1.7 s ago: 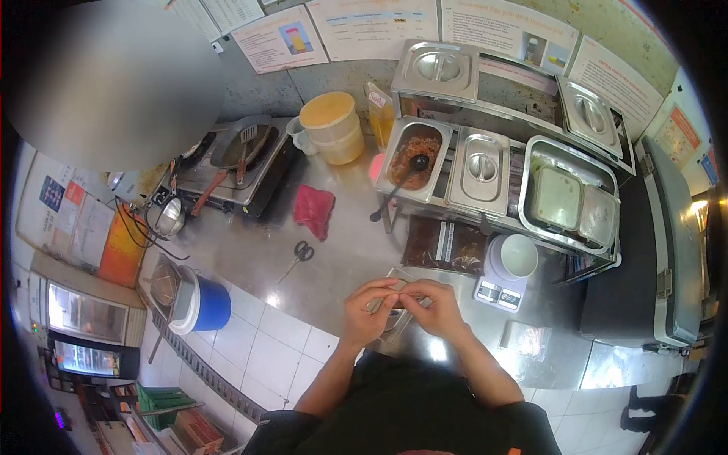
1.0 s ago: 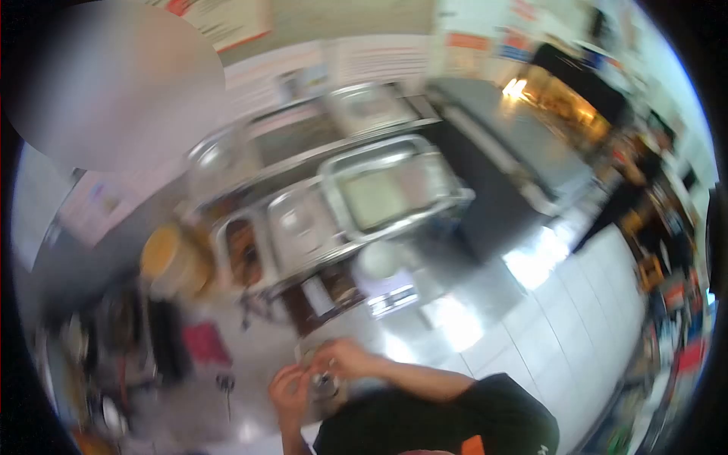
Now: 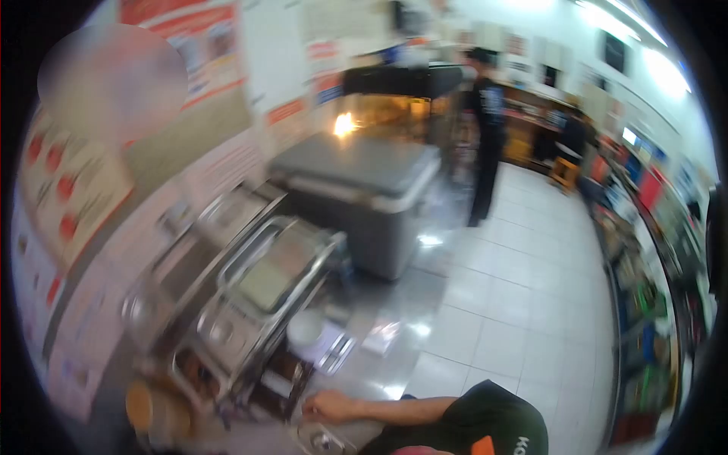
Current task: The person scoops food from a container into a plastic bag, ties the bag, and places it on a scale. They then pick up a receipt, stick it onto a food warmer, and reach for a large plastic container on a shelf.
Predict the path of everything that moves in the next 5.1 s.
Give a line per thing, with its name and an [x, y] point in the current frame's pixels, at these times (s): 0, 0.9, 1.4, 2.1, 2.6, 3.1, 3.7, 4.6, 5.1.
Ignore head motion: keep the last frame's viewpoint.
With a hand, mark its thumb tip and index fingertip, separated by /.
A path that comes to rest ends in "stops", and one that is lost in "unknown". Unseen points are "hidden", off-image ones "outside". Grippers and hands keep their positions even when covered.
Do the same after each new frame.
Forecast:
small clear plastic bag: hidden hidden hidden hidden hidden hidden [392, 321] [339, 392] [329, 405]
stack of clear plastic bags: [381, 336] [381, 336] [382, 336] [382, 341] [383, 337] [382, 340] [387, 327] [393, 306] [393, 306]
left hand: [208, 452]/[204, 447] outside [296, 438]/[281, 433] [313, 435]/[300, 429] [313, 438]/[300, 433] [318, 430]/[306, 423] [316, 429]/[308, 422] [331, 396]/[326, 395] [328, 412]/[322, 408]
right hand: [306, 418]/[305, 414] [369, 337]/[366, 332] [390, 314]/[392, 311] [389, 326]/[389, 324] [389, 316]/[390, 315] [400, 328]/[400, 326] [402, 305]/[402, 305] [350, 398]/[332, 381] [334, 401]/[319, 397]

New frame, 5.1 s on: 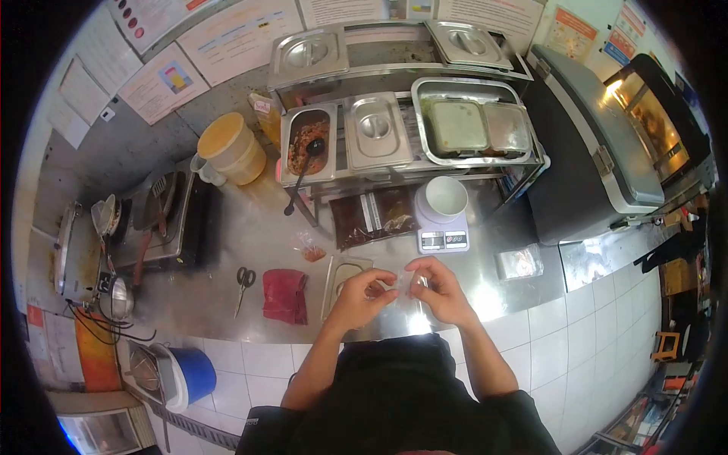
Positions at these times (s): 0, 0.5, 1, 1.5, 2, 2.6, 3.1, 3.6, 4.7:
small clear plastic bag: [404, 284] [428, 295] [561, 358] [627, 331] [638, 352] [643, 340] [533, 308] [380, 352] [288, 272]
black long-handled spoon: [304, 171] [304, 171] [304, 171] [304, 171] [304, 171] [304, 171] [304, 171] [304, 171] [304, 153]
left hand: [395, 288]/[393, 279] [425, 296]/[424, 296] [562, 354]/[559, 353] [629, 330]/[626, 329] [639, 353]/[637, 349] [642, 341]/[643, 336] [539, 326]/[542, 324] [388, 361]/[395, 336] [296, 277]/[295, 260]
right hand: [413, 287]/[407, 270] [438, 298]/[444, 295] [571, 356]/[563, 355] [631, 331]/[628, 331] [640, 351]/[636, 351] [637, 350]/[639, 343] [533, 307]/[528, 301] [393, 357]/[374, 359] [299, 167]/[295, 156]

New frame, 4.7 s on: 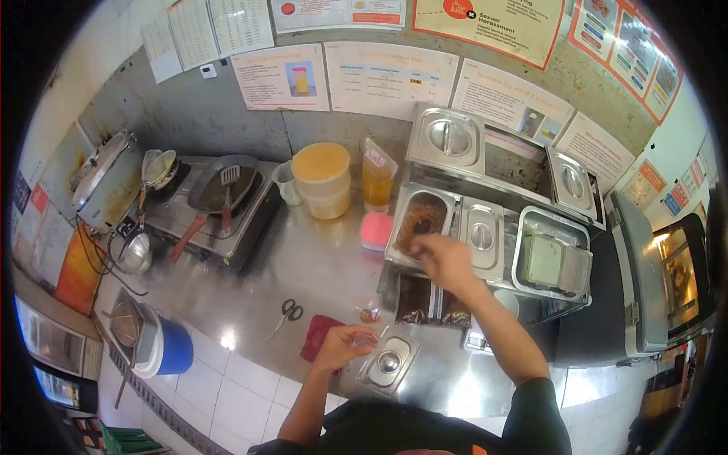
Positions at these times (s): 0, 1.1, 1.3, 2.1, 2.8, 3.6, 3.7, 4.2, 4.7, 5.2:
small clear plastic bag: [364, 339] [367, 313] [366, 314] [384, 239] [424, 219] [424, 218] [423, 217] [422, 216] [418, 213] [414, 216]
black long-handled spoon: [417, 237] [421, 247] [425, 247] [467, 233] [481, 201] [432, 174] [429, 172] [414, 124] [444, 164] [450, 207]
left hand: [371, 347]/[375, 331] [372, 322]/[376, 307] [370, 323]/[374, 308] [390, 245]/[388, 223] [434, 226]/[430, 197] [434, 224]/[428, 195] [434, 223]/[427, 193] [434, 220]/[426, 192] [426, 222]/[417, 192] [424, 220]/[414, 191]
right hand: [417, 254]/[418, 243] [435, 245]/[431, 249] [445, 242]/[437, 246] [505, 238]/[492, 237] [522, 177]/[511, 187] [430, 128]/[442, 142] [424, 120]/[436, 128] [419, 126]/[435, 131] [453, 126]/[460, 133] [457, 215]/[469, 211]

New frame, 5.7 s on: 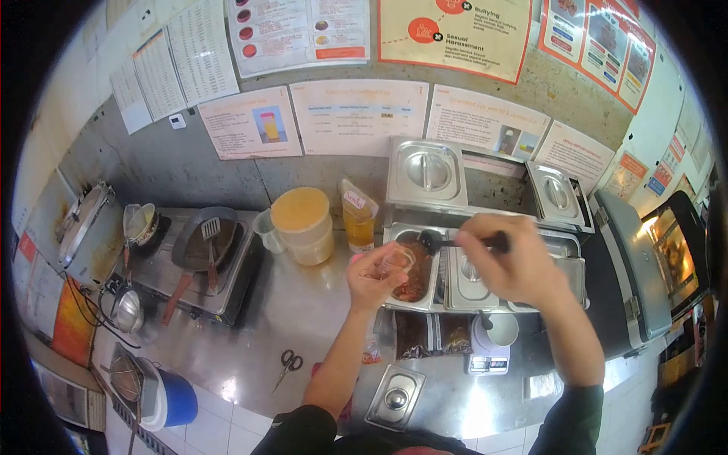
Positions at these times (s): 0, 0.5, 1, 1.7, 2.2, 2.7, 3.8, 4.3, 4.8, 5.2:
small clear plastic bag: [394, 263] [371, 271] [372, 271] [375, 268] [387, 259] [385, 262] [353, 350] [338, 378] [343, 381] [343, 383]
black long-handled spoon: [447, 241] [411, 276] [424, 276] [453, 258] [443, 264] [435, 268] [399, 299] stops
left hand: [404, 273]/[392, 240] [382, 277]/[369, 248] [381, 278]/[369, 248] [386, 275]/[373, 245] [398, 268]/[385, 239] [396, 267]/[382, 239] [336, 344]/[328, 322] [330, 369]/[324, 361] [336, 370]/[333, 361] [330, 373]/[328, 364]
right hand: [460, 246]/[462, 243] [414, 264]/[416, 268] [441, 265]/[438, 271] [494, 250]/[481, 257] [483, 277]/[475, 277] [466, 302]/[461, 293] [366, 342]/[354, 334] [347, 368]/[341, 361] stops

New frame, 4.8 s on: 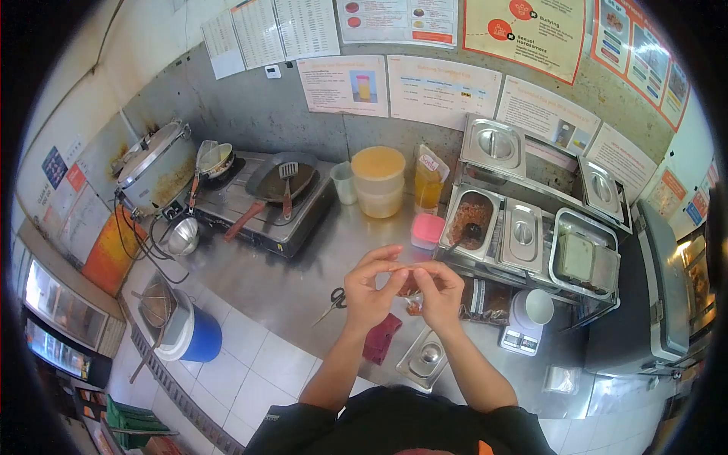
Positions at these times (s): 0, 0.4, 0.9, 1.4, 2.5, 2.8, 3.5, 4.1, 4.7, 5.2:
small clear plastic bag: [408, 281] [408, 283] [407, 285] [405, 287] [402, 301] [386, 321] [416, 358] [487, 421] [615, 434] hidden
left hand: [405, 270]/[405, 259] [400, 270]/[400, 261] [403, 270]/[405, 263] [402, 273]/[404, 267] [385, 280]/[390, 273] [364, 318]/[362, 314] [410, 352]/[420, 345] [470, 418]/[474, 407] [621, 430]/[614, 433] unknown
right hand: [416, 268]/[411, 264] [417, 273]/[411, 266] [414, 275]/[409, 267] [412, 276]/[409, 272] [416, 284]/[407, 285] [391, 307]/[391, 310] [419, 332]/[420, 328] [513, 405]/[509, 404] [621, 449]/[621, 447] outside

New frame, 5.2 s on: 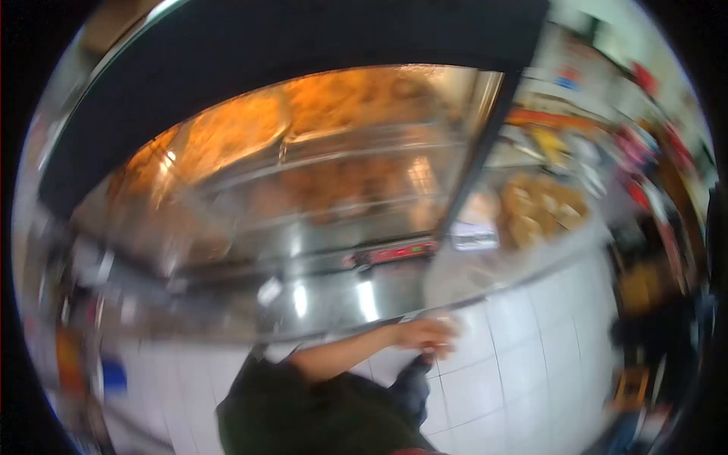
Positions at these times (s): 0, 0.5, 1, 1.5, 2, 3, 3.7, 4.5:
small clear plastic bag: [438, 331] [553, 268] [556, 221] [552, 210] hidden hidden hidden hidden
paper receipt: [270, 291] [270, 291] [270, 291] [270, 291] [270, 291] [309, 280] [404, 221] [445, 41]
left hand: [447, 334]/[458, 334] [561, 273]/[560, 267] [548, 230]/[544, 225] [549, 215]/[545, 206] [562, 217]/[553, 210] [300, 290]/[280, 290] [386, 205]/[359, 175] outside
right hand: [417, 448]/[420, 447] [560, 260]/[557, 256] [565, 201]/[557, 202] [551, 179]/[545, 176] [559, 209]/[553, 205] [452, 276]/[440, 273] [433, 243]/[427, 180] [452, 161]/[480, 92]

